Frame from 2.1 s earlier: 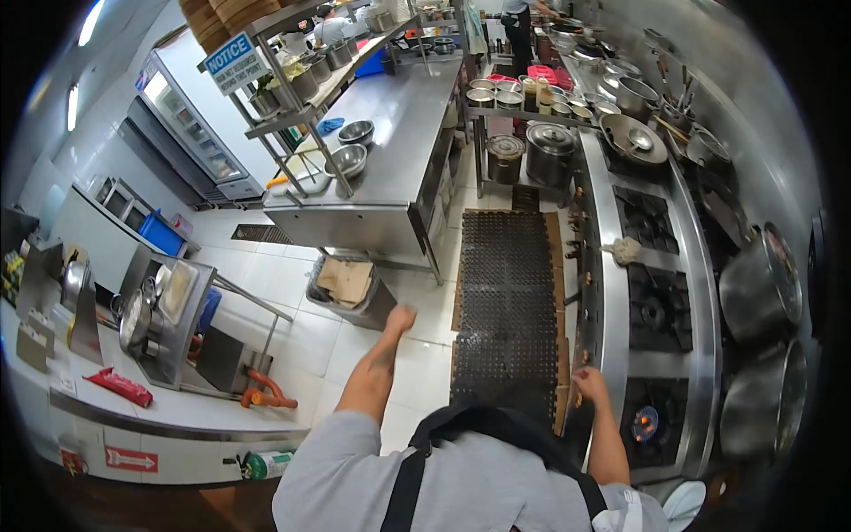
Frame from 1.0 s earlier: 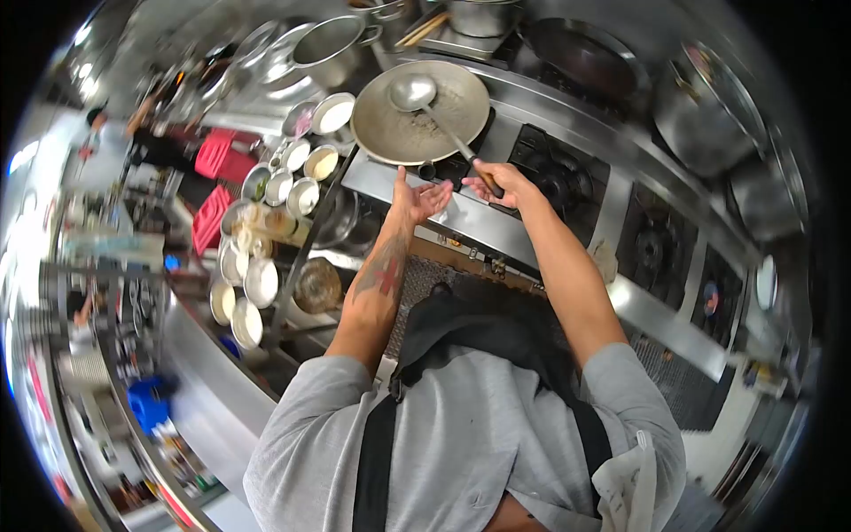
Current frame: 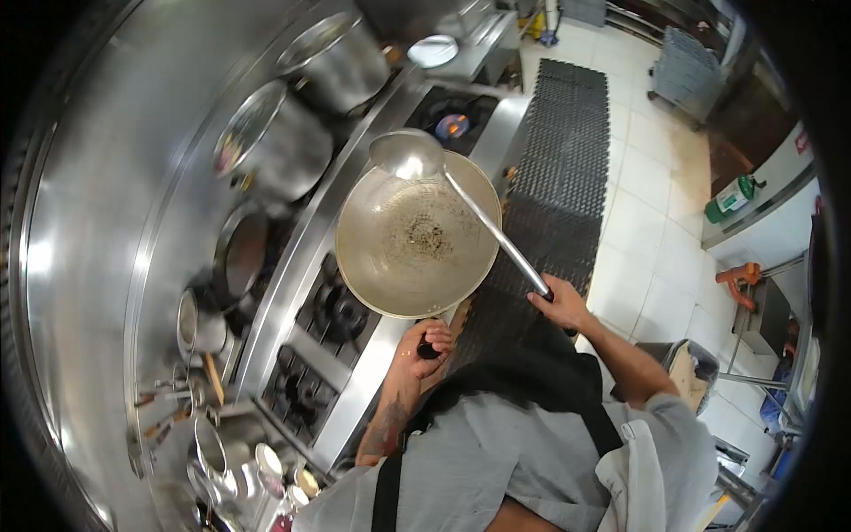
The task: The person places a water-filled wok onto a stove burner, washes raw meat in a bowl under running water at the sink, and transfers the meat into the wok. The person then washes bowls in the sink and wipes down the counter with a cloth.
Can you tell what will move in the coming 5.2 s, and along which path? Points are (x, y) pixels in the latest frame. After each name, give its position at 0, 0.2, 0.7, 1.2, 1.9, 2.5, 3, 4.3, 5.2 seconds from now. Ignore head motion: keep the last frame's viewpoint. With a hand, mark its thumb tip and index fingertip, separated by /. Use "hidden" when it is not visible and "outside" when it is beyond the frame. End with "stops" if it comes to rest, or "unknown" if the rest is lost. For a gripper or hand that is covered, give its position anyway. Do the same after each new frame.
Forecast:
metal wok with black handle: (419, 234) (510, 145) (588, 56) outside outside outside stops
long steel ladle: (468, 202) (583, 103) (665, 59) (678, 108) outside outside outside outside outside
left hand: (438, 321)/(429, 327) (515, 221)/(504, 223) (584, 90)/(577, 89) (569, 9)/(566, 8) outside outside stops
right hand: (530, 297)/(541, 296) (611, 217)/(619, 227) (678, 98)/(675, 98) (679, 124)/(679, 123) outside outside outside outside outside

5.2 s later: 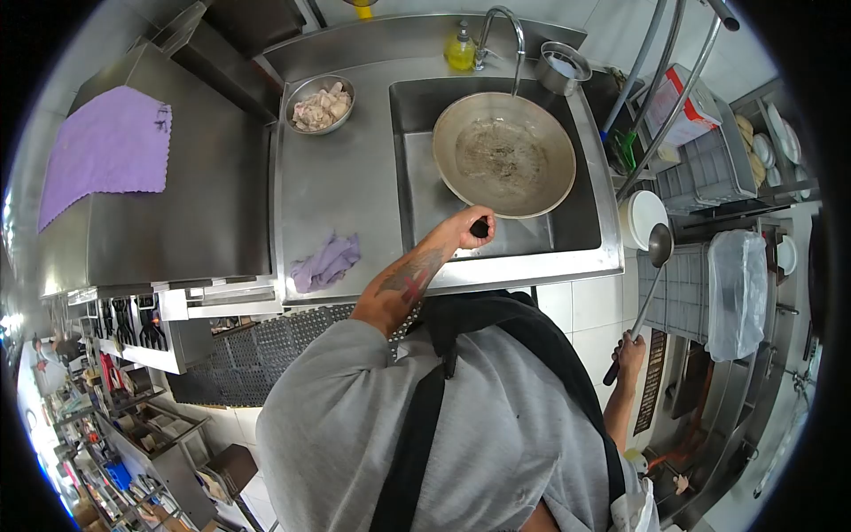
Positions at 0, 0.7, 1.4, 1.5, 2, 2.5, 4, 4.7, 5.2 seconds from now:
metal wok with black handle: (504, 156) (508, 154) (507, 156) (505, 158) (501, 159) (502, 159) (501, 131) (402, 214) (236, 401)
long steel ladle: (648, 295) (642, 317) (639, 317) (639, 316) (644, 317) (644, 318) (656, 313) (652, 294) (343, 330)
left hand: (494, 216)/(486, 218) (496, 215)/(489, 216) (495, 215)/(487, 216) (493, 216)/(487, 218) (491, 217)/(484, 219) (492, 216)/(485, 218) (501, 201)/(493, 200) (425, 342)/(421, 348) (270, 475)/(269, 481)
right hand: (626, 334)/(626, 334) (621, 341)/(618, 343) (620, 340)/(617, 342) (619, 342)/(617, 343) (624, 343)/(623, 344) (624, 345)/(622, 346) (629, 343)/(628, 343) (631, 357)/(628, 348) (409, 399)/(410, 399)

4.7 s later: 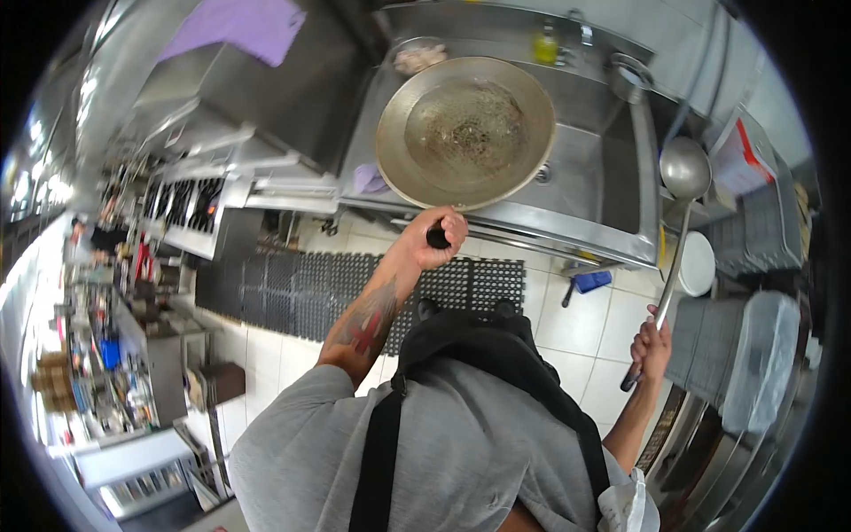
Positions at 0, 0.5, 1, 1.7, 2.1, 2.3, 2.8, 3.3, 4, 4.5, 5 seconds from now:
metal wok with black handle: (465, 134) (257, 266) (192, 260) (194, 211) (196, 205) stops
long steel ladle: (678, 253) (348, 228) (283, 254) (280, 298) (247, 330) (231, 329) (224, 357) (209, 354) (165, 246) (143, 221) (147, 214)
beige rag: hidden hidden (163, 226) (163, 226) (163, 226) (163, 226) (163, 226) (163, 226) (163, 226) (162, 226) (165, 196)
left hand: (453, 213)/(448, 217) (253, 336)/(249, 341) (195, 299)/(192, 304) (178, 249)/(175, 251) (174, 242)/(173, 243) (174, 249)/(182, 257) (202, 244)/(207, 245) (189, 264)/(187, 273) (183, 284)/(183, 281) (160, 238)/(159, 229) (151, 201)/(152, 194)
right hand: (651, 319)/(649, 311) (420, 303)/(421, 303) (337, 285)/(341, 278) (274, 328)/(272, 329) (236, 354)/(232, 357) (230, 353)/(226, 355) (198, 365)/(197, 367) (193, 361)/(190, 361) (167, 282)/(169, 279) (139, 259)/(141, 256) (128, 249)/(131, 246)

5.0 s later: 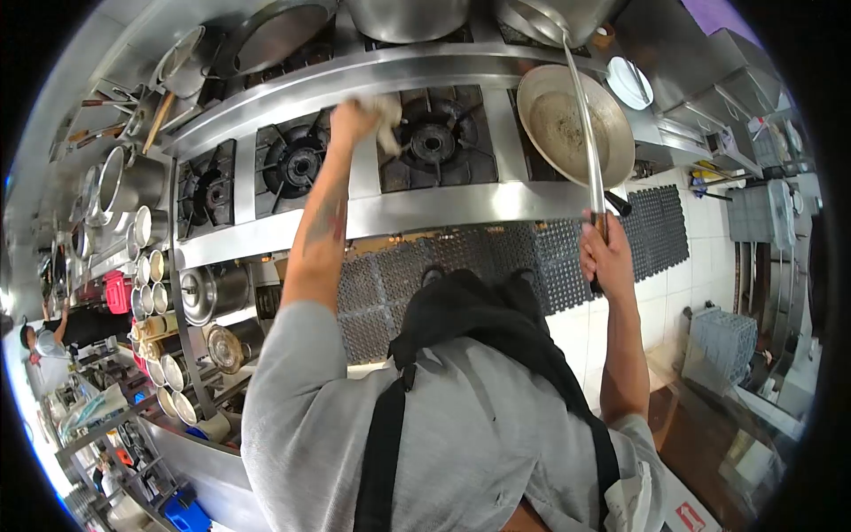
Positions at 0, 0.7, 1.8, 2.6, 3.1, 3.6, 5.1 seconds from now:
long steel ladle: (585, 120) (395, 157) (810, 320) hidden hidden hidden hidden
crumpled purple cloth: (727, 141) (727, 141) (727, 141) (727, 141) (728, 139) (691, 87) (721, 116)
left hand: (382, 113)/(357, 102) (337, 272)/(340, 268) (784, 386)/(789, 376) (764, 204)/(759, 198) (746, 154)/(743, 149) (715, 101)/(710, 93) (740, 114)/(737, 108)
right hand: (585, 226)/(583, 216) (421, 211)/(435, 209) (609, 401)/(602, 404) (692, 329)/(688, 331) (729, 281)/(726, 285) (766, 148)/(765, 147) (733, 97)/(734, 100)

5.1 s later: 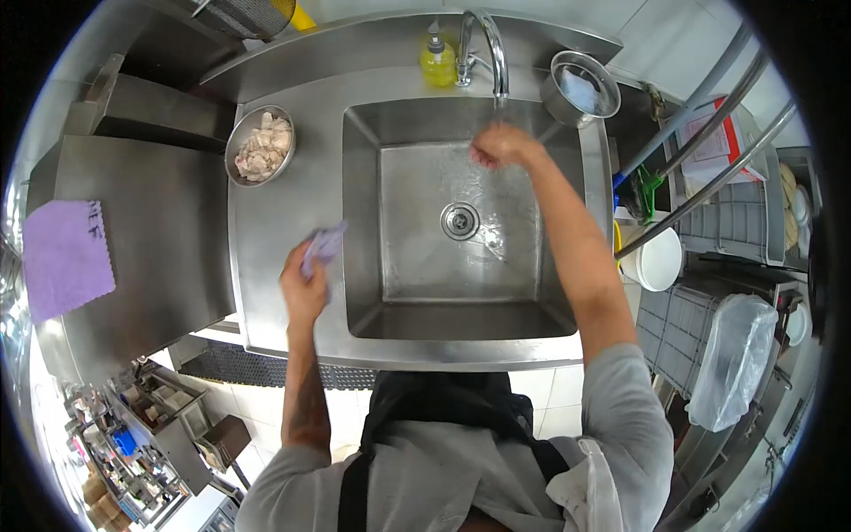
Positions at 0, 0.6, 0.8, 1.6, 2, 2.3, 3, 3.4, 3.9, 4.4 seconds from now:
crumpled purple cloth: (323, 247) (307, 293) (307, 293) hidden hidden hidden hidden hidden hidden hidden
left hand: (323, 255)/(319, 234) (288, 394)/(285, 394) (327, 437)/(325, 438) (277, 495)/(279, 495) (322, 498)/(330, 499) (307, 490)/(312, 488) outside outside outside outside
right hand: (474, 133)/(474, 142) (486, 95)/(480, 97) (476, 254)/(481, 253) (300, 381)/(303, 380) (220, 409)/(222, 406) (200, 466)/(200, 463) (200, 500)/(200, 499) (199, 516)/(199, 514) (201, 491)/(200, 489) (229, 524)/(229, 523)

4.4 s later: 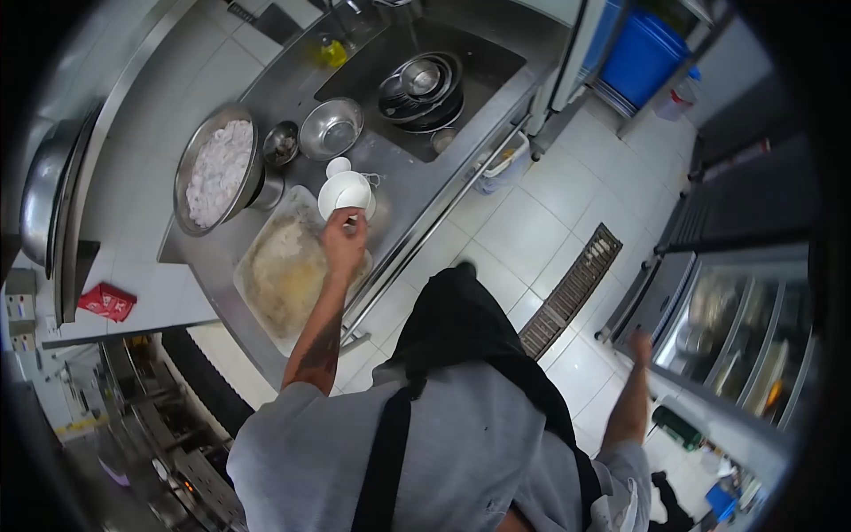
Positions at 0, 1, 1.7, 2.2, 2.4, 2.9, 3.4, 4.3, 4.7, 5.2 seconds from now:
small perforated steel bowl: (331, 129) (381, 71) (366, 37) (394, 29) (390, 24) (395, 30) (372, 48) (402, 37) (293, 159) (226, 352)
left hand: (364, 215)/(362, 213) (385, 87)/(384, 89) (364, 41)/(368, 46) (389, 17)/(386, 23) (407, 25)/(403, 33) (378, 21)/(381, 16) (371, 61)/(381, 46) (337, 196)/(286, 203) (320, 420)/(316, 421) (289, 462)/(280, 467)
right hand: (632, 334)/(634, 334) (417, 45)/(418, 47) (360, 44)/(359, 43) (395, 4)/(403, 21) (401, 21)/(399, 29) (408, 44)/(412, 49) (356, 32)/(353, 30) (429, 43)/(427, 30) (320, 129)/(327, 133) (230, 336)/(237, 335)

